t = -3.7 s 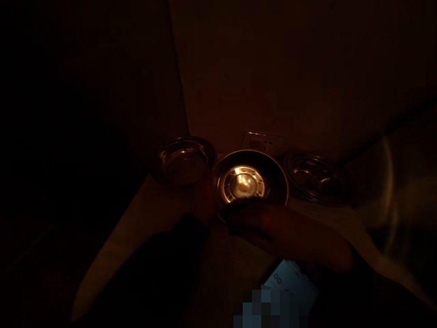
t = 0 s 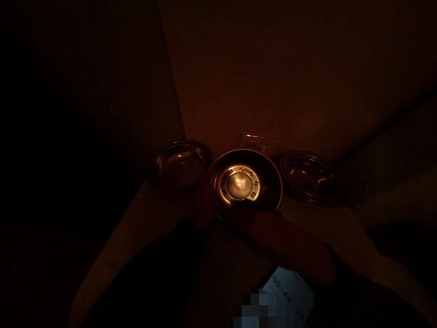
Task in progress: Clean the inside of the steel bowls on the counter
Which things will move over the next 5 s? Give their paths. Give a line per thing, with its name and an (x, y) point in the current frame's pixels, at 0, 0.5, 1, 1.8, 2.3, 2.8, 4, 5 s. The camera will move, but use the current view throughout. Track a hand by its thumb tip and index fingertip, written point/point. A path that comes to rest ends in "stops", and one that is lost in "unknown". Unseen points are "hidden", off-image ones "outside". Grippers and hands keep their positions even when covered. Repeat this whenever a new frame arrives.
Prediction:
dark cleaning cloth: (239, 214) (243, 217) (241, 212) (239, 213) (243, 213) (244, 218) (232, 222) (235, 219)
right hand: (239, 228)/(221, 221) (243, 232)/(225, 224) (236, 231)/(217, 216) (235, 233)/(217, 217) (240, 234)/(219, 219) (245, 234)/(224, 220) (235, 236)/(217, 213) (236, 235)/(217, 213)

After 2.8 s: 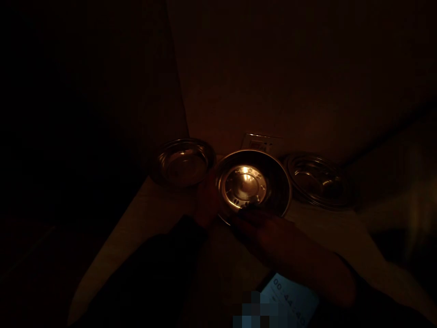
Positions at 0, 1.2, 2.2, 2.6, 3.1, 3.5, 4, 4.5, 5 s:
dark cleaning cloth: (246, 218) (234, 221) (237, 219) (241, 221) (240, 219) (247, 219) (251, 219) (244, 217) (244, 214)
right hand: (246, 234)/(225, 219) (236, 236)/(219, 212) (237, 235)/(219, 213) (245, 239)/(226, 217) (243, 237)/(224, 217) (249, 235)/(225, 219) (254, 237)/(234, 229) (243, 232)/(222, 216) (246, 229)/(224, 211)

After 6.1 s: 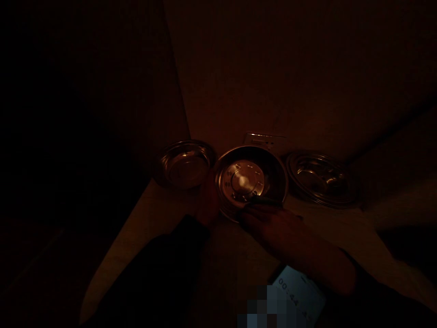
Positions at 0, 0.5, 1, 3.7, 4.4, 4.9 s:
dark cleaning cloth: (254, 211) (258, 213) (256, 213) (244, 216) (238, 215) (244, 220)
left hand: (213, 173)/(222, 172) (215, 171)/(225, 175) (216, 171)/(225, 175) (218, 170)/(232, 172) (213, 171)/(225, 175) (218, 173)/(229, 177)
right hand: (251, 228)/(240, 222) (260, 225)/(248, 225) (256, 226)/(242, 225) (247, 226)/(232, 213) (244, 229)/(226, 212) (244, 230)/(228, 216)

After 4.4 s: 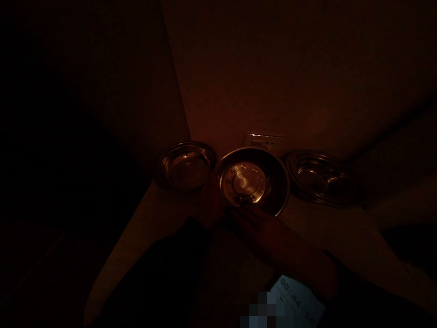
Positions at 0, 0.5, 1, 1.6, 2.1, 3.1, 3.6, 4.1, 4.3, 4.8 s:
dark cleaning cloth: (239, 216) (245, 220) (255, 221) (256, 221) (251, 222) (240, 223) (239, 223) (257, 224) (250, 223) (255, 219)
right hand: (245, 229)/(226, 213) (246, 231)/(229, 216) (258, 232)/(243, 227) (261, 233)/(245, 228) unknown

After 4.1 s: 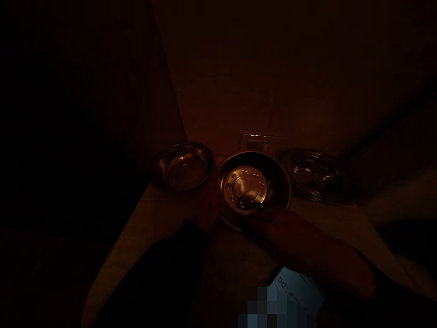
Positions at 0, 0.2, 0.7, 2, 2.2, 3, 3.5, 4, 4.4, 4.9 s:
shiny steel bowl: (254, 190) (255, 189) (253, 189) (252, 185) (250, 186) (253, 186) (252, 186) (254, 187) (257, 187) (264, 190)
dark cleaning cloth: (254, 224) (248, 223) (252, 219) (238, 219) (247, 220) (242, 221) (245, 223) (245, 222) (248, 233) (250, 232)
left hand: (218, 175)/(226, 180) (218, 176)/(226, 180) (217, 175)/(225, 181) (214, 177)/(227, 176) (212, 173)/(226, 178) (219, 178)/(227, 177) (214, 175)/(226, 178) (215, 178)/(228, 178) (218, 181)/(228, 184) (223, 188)/(230, 184)
right hand: (252, 232)/(243, 226) (251, 233)/(235, 221) (253, 233)/(238, 223) (243, 229)/(227, 218) (252, 231)/(237, 225) (246, 231)/(232, 223) (246, 230)/(232, 224) (244, 229)/(234, 224) (242, 229)/(233, 220) (244, 221)/(229, 211)

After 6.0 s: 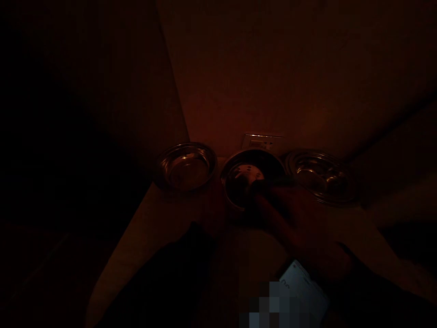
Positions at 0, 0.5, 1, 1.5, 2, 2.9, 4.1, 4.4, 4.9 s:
dark cleaning cloth: (265, 206) (248, 221) (243, 219) (259, 229) (257, 230) (261, 228) (253, 230) stops
right hand: (269, 208)/(251, 199) (250, 226)/(234, 210) (251, 227)/(239, 203) (261, 234)/(240, 215) (256, 230)/(241, 220) (264, 228)/(244, 218) (248, 230)/(235, 223) (249, 230)/(237, 224) (250, 230)/(237, 218)

